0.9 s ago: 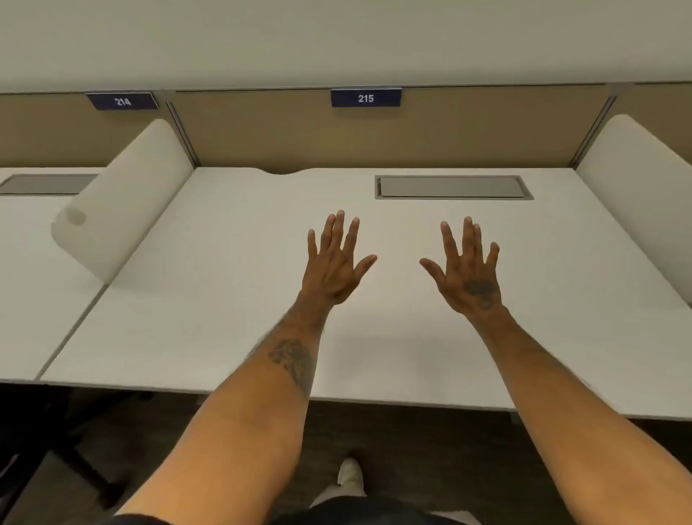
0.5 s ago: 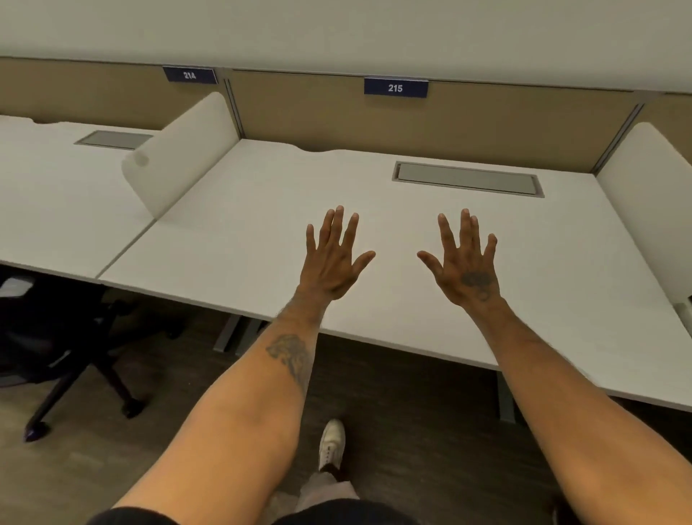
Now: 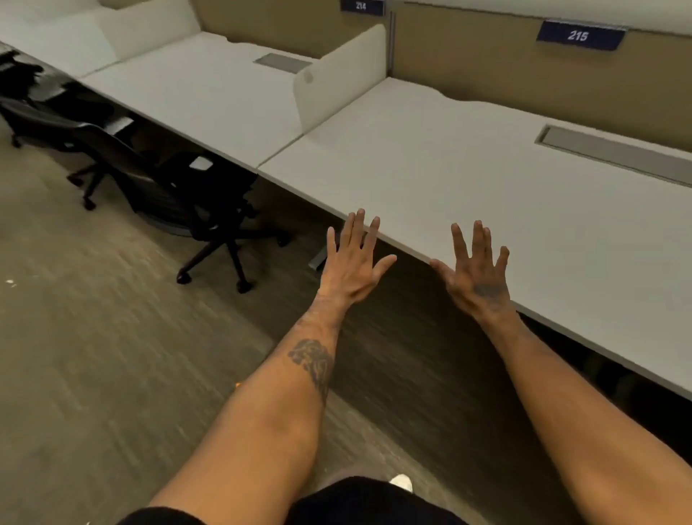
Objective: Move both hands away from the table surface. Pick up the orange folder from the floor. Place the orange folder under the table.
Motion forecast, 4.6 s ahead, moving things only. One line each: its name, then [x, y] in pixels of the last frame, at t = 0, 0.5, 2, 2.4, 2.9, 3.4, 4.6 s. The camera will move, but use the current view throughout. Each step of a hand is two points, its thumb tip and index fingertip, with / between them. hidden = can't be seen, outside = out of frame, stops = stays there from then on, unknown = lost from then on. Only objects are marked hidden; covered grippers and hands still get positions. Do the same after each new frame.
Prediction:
glossy orange box-like folder: hidden [277, 425] [277, 425] [274, 421] [265, 398] [275, 343] [319, 299]
left hand: [391, 258]/[374, 216] [220, 352]/[198, 318] [255, 450]/[233, 441] [251, 448]/[234, 448] [239, 418]/[227, 411] [244, 354]/[237, 342] [292, 291]/[294, 283]
right hand: [435, 264]/[459, 227] [260, 347]/[280, 307] [278, 445]/[292, 417] [283, 444]/[305, 422] [273, 420]/[292, 399] [281, 367]/[300, 349] [316, 314]/[336, 308]

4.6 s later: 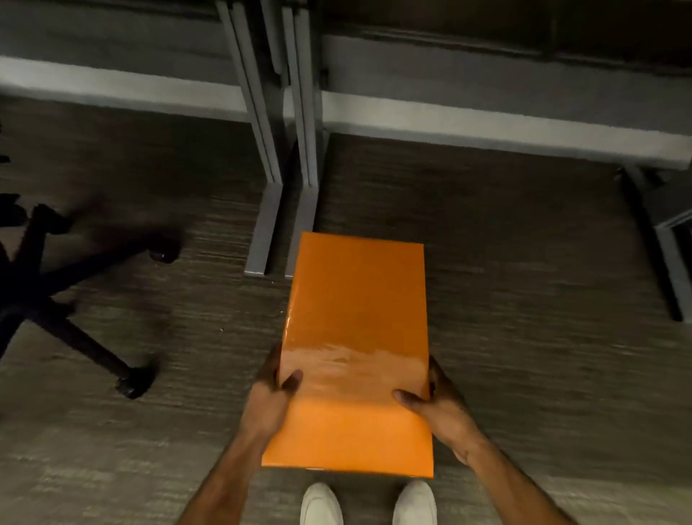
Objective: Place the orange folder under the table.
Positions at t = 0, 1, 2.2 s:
glossy orange box-like folder: [356, 346] [355, 285] [351, 228]
left hand: [299, 370]/[284, 342] [319, 302]/[314, 284] [320, 263]/[317, 255]
right hand: [394, 395]/[415, 351] [380, 317]/[391, 296] [373, 268]/[379, 263]

